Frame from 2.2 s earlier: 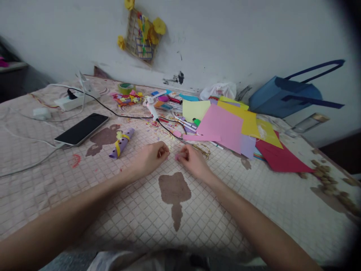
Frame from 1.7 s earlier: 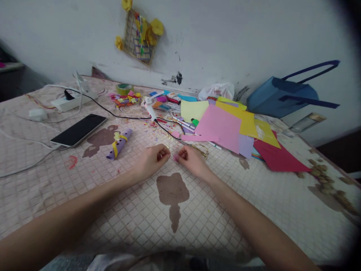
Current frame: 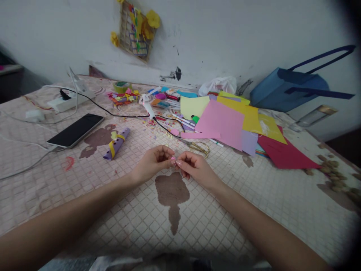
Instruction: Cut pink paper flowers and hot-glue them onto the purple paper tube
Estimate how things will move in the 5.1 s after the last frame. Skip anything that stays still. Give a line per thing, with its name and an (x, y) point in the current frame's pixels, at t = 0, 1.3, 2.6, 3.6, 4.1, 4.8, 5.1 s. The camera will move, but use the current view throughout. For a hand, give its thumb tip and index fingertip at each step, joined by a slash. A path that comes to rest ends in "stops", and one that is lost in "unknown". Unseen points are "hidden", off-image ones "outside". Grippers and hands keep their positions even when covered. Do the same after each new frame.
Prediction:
left hand: (177, 162)/(174, 156) (176, 160)/(173, 162) (179, 163)/(175, 167) (177, 160)/(174, 160) (177, 160)/(173, 161) (176, 161)/(173, 152) (175, 158)/(174, 153)

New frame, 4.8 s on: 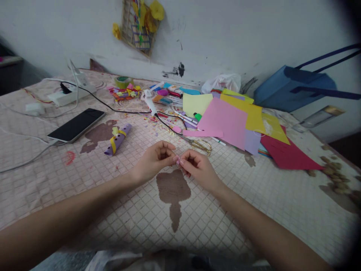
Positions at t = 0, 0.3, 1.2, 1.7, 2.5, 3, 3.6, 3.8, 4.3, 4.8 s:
small pink paper piece: (178, 160) (179, 159) (179, 160) (177, 157) (177, 157) (176, 159) (175, 159) (175, 157) (177, 153) (179, 160)
left hand: (178, 158)/(175, 150) (177, 156)/(176, 150) (179, 157)/(176, 163) (178, 155)/(174, 162) (179, 156)/(175, 164) (179, 157)/(174, 165) (179, 159)/(174, 163) (179, 156)/(175, 161) (178, 155)/(174, 161) (181, 162)/(176, 166)
right hand: (180, 160)/(183, 165) (181, 159)/(184, 164) (181, 158)/(183, 165) (178, 159)/(179, 167) (181, 156)/(182, 163) (179, 158)/(180, 165) (195, 148)/(197, 148) (197, 146)/(201, 145) (196, 144)/(195, 144) (182, 157)/(185, 155)

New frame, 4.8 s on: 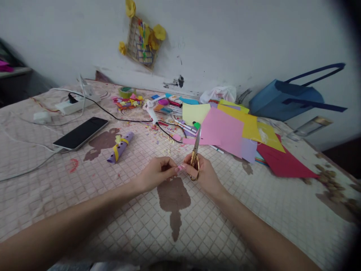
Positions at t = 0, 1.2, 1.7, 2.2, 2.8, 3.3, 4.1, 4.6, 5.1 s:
small pink paper piece: (180, 168) (181, 167) (178, 170) (179, 171) (172, 156) (171, 152) stops
gold-handled scissors: (195, 152) (193, 152) (193, 154) (192, 154) (185, 165) (181, 168) stops
left hand: (181, 169)/(176, 173) (181, 169)/(177, 174) (183, 173)/(177, 178) (181, 170)/(177, 174) (173, 154)/(170, 158) stops
right hand: (182, 165)/(186, 163) (181, 167)/(183, 163) (181, 168)/(183, 164) (180, 167)/(183, 165) (182, 169)/(187, 180) (179, 174)/(185, 184) stops

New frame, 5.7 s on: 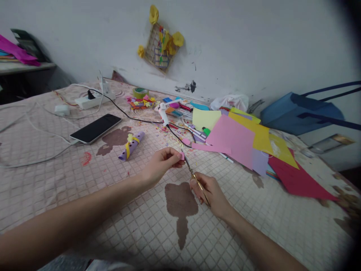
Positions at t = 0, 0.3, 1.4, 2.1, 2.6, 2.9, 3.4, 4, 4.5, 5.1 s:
small pink paper piece: (182, 157) (182, 157) (182, 156) (188, 164) (191, 174) (192, 176) (190, 171) (191, 177) (184, 156) (183, 156)
gold-handled scissors: (192, 174) (193, 174) (194, 172) (197, 168) (203, 164) (204, 163) (203, 163) (204, 162) (193, 171) (194, 173)
left hand: (184, 156)/(181, 159) (184, 155)/(181, 159) (183, 155)/(180, 158) (190, 163)/(185, 167) (193, 175)/(188, 177) (191, 174)/(192, 173) (192, 173)/(189, 173) (194, 176)/(189, 180) (185, 157)/(181, 160) (184, 157)/(181, 160)
right hand: (190, 178)/(196, 191) (190, 179)/(197, 191) (191, 177)/(199, 190) (195, 173)/(194, 185) (192, 176)/(193, 178) (194, 174)/(194, 179) (195, 172)/(194, 178) (194, 173)/(194, 179) (191, 179)/(192, 190) (191, 179)/(194, 191)

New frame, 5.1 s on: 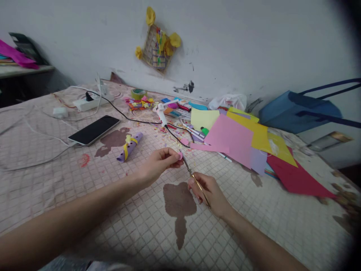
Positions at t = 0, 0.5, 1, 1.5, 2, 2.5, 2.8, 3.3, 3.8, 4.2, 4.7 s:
small pink paper piece: (180, 156) (181, 156) (180, 156) (179, 155) (186, 167) (189, 182) (188, 180) (189, 174) (185, 166) (182, 157) (180, 155)
gold-handled scissors: (191, 173) (191, 174) (192, 174) (191, 172) (199, 163) (197, 167) (197, 167) (201, 163) (198, 166) (193, 173) (192, 173)
left hand: (182, 157)/(179, 160) (182, 156)/(179, 160) (181, 156)/(178, 159) (181, 155)/(179, 158) (189, 168)/(185, 172) (191, 182)/(188, 185) (191, 178)/(187, 181) (191, 179)/(189, 179) (188, 168)/(185, 170) (182, 158)/(180, 160) (182, 157)/(179, 159)
right hand: (189, 178)/(192, 191) (188, 179)/(192, 192) (188, 179)/(195, 192) (189, 178)/(195, 190) (192, 174)/(190, 176) (190, 180)/(192, 181) (191, 178)/(191, 181) (192, 175)/(193, 179) (195, 170)/(193, 182) (191, 178)/(192, 190) (190, 179)/(192, 191)

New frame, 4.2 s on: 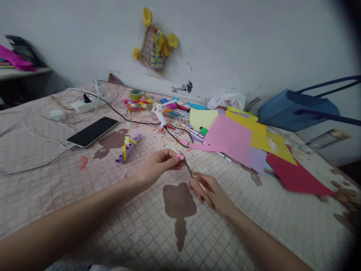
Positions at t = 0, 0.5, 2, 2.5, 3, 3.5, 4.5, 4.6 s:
right hand: (190, 179)/(192, 191) (189, 180)/(191, 192) (190, 179)/(195, 192) (190, 180)/(197, 193) (189, 183)/(199, 193) (189, 182)/(200, 192) (189, 182)/(198, 194) (189, 182)/(196, 194)

